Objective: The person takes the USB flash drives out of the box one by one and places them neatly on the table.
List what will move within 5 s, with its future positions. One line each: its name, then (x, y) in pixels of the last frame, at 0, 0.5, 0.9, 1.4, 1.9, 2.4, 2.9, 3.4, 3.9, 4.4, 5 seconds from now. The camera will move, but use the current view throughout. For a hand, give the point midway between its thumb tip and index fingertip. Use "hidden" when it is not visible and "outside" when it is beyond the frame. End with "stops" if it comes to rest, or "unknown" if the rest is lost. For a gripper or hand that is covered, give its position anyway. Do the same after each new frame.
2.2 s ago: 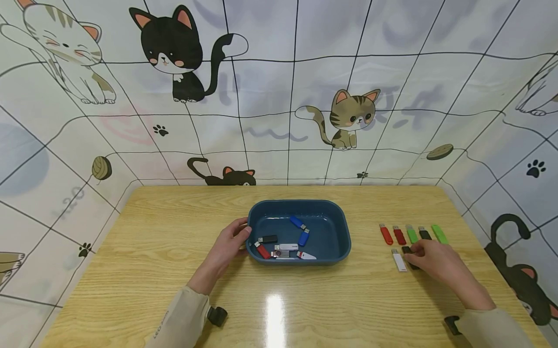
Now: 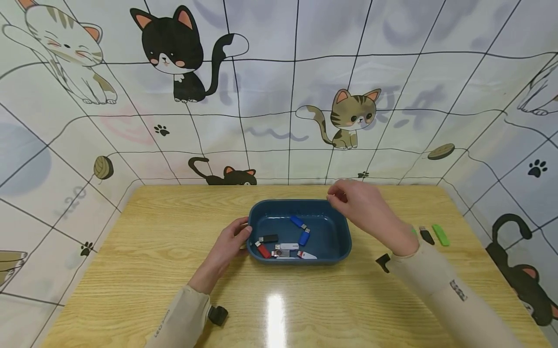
blue USB flash drive: (298, 222) (298, 222) (298, 222) (298, 222) hidden hidden hidden hidden hidden (299, 217) (315, 216)
right hand: (333, 200) (311, 204) (301, 210) (299, 220) (292, 224) (295, 230) (294, 230) (295, 230) (297, 226) (302, 221) (317, 220)

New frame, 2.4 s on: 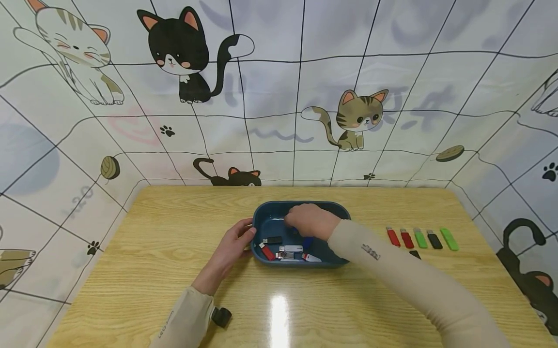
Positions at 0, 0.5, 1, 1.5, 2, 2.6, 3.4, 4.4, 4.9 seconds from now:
blue USB flash drive: hidden hidden hidden hidden (304, 219) (320, 218) (359, 217) (421, 239) (430, 249)
right hand: (300, 232) (298, 232) (300, 232) (302, 228) (306, 224) (321, 223) (361, 222) (423, 242) (433, 253)

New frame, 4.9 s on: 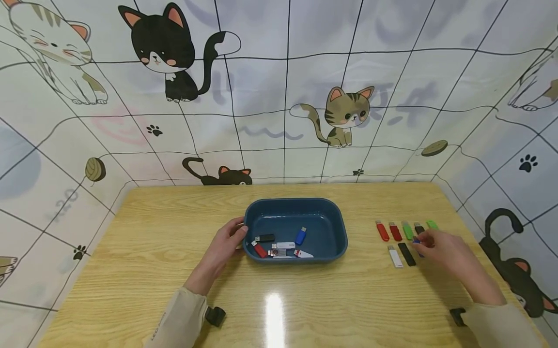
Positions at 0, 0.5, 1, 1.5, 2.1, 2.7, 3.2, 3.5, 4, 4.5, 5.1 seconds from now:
blue USB flash drive: (417, 241) (418, 247) (420, 256) stops
right hand: (421, 244) (423, 251) (423, 250) (407, 223) (338, 196) (287, 202) (269, 218) (266, 229) (265, 238) (264, 242) (267, 238)

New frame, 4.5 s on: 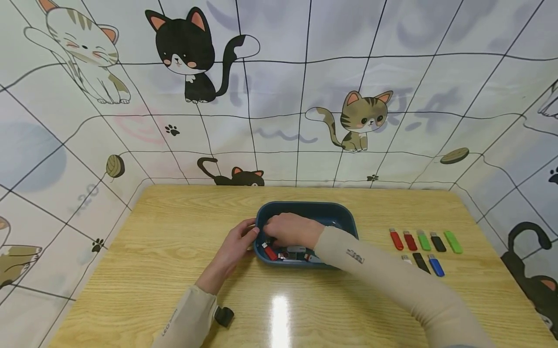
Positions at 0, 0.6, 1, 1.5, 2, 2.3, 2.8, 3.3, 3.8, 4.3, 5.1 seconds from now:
black USB flash drive with silver plug: (274, 242) (275, 238) (279, 230) (284, 225) (295, 223) (302, 223) (324, 222) (347, 224) (383, 230) (420, 235) (446, 247)
right hand: (274, 245) (277, 240) (282, 235) (287, 230) (296, 228) (305, 229) (326, 226) (349, 227) (385, 234) (423, 240) (453, 250)

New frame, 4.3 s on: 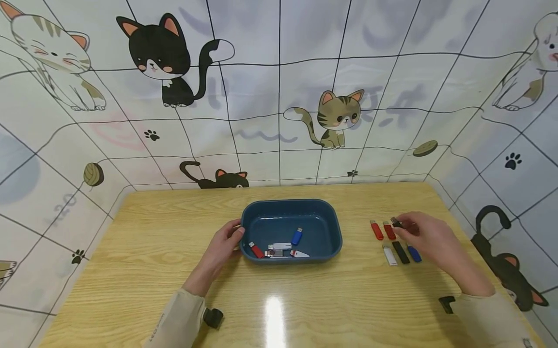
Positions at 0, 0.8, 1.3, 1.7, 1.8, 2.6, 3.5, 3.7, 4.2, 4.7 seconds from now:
black USB flash drive with silver plug: (397, 223) (421, 233) (425, 240) (425, 245) (425, 246) (425, 250) hidden hidden hidden (427, 251)
right hand: (400, 228) (427, 236) (430, 242) (432, 246) (432, 248) (430, 249) (377, 216) (357, 210) (304, 209) (280, 224)

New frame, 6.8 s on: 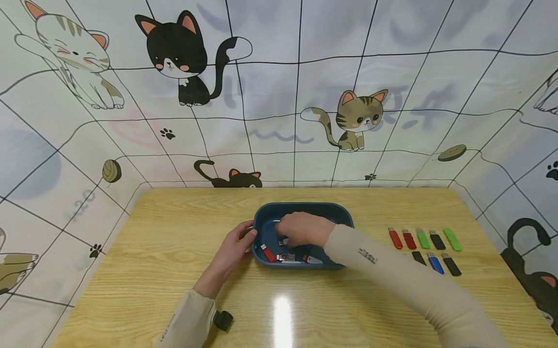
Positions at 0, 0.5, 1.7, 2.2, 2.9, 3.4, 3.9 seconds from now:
white USB flash drive: (285, 242) (285, 239) (299, 229) (314, 225) (342, 222) (376, 223) (416, 231)
right hand: (288, 243) (289, 241) (302, 233) (317, 230) (345, 226) (378, 226) (417, 237)

